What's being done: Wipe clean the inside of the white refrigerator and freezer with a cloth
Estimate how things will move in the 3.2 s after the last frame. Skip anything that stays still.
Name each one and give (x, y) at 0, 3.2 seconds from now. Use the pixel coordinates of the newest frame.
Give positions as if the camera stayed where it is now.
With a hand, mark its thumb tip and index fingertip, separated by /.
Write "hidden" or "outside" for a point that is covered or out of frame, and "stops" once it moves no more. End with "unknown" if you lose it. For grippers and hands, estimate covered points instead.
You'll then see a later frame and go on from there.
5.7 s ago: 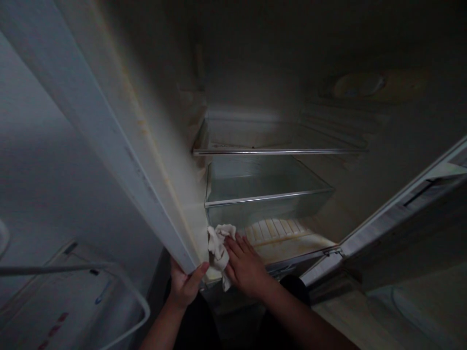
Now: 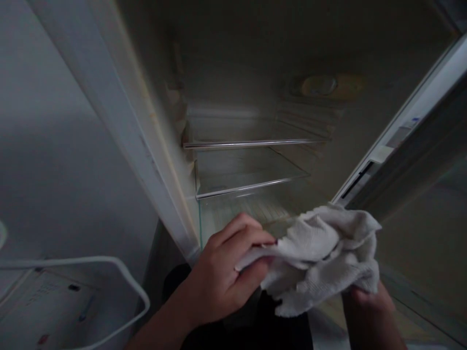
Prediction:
white cleaning cloth: (321, 257) (262, 208)
left hand: (263, 252)/(273, 244) (203, 231)/(173, 217)
right hand: (344, 274)/(335, 235) (266, 208)/(265, 212)

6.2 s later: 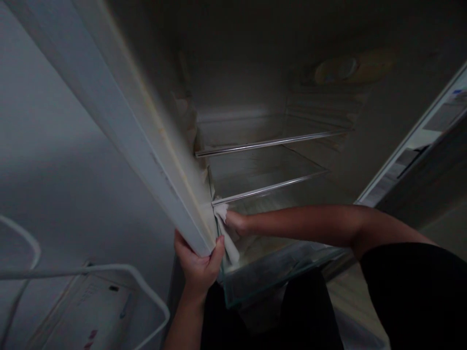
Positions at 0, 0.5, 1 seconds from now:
white cleaning cloth: hidden (266, 271) (319, 201)

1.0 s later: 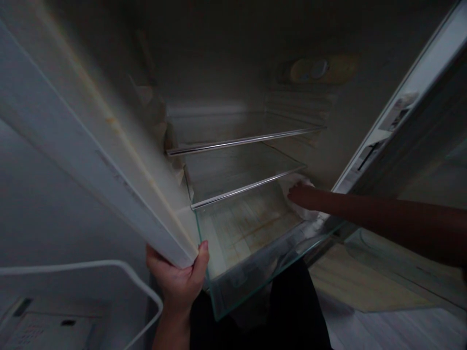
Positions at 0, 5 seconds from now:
white cleaning cloth: (299, 195) (272, 264)
clear plastic crisper drawer: (257, 236) (260, 216)
right hand: (298, 201)/(295, 202) (276, 268)/(267, 258)

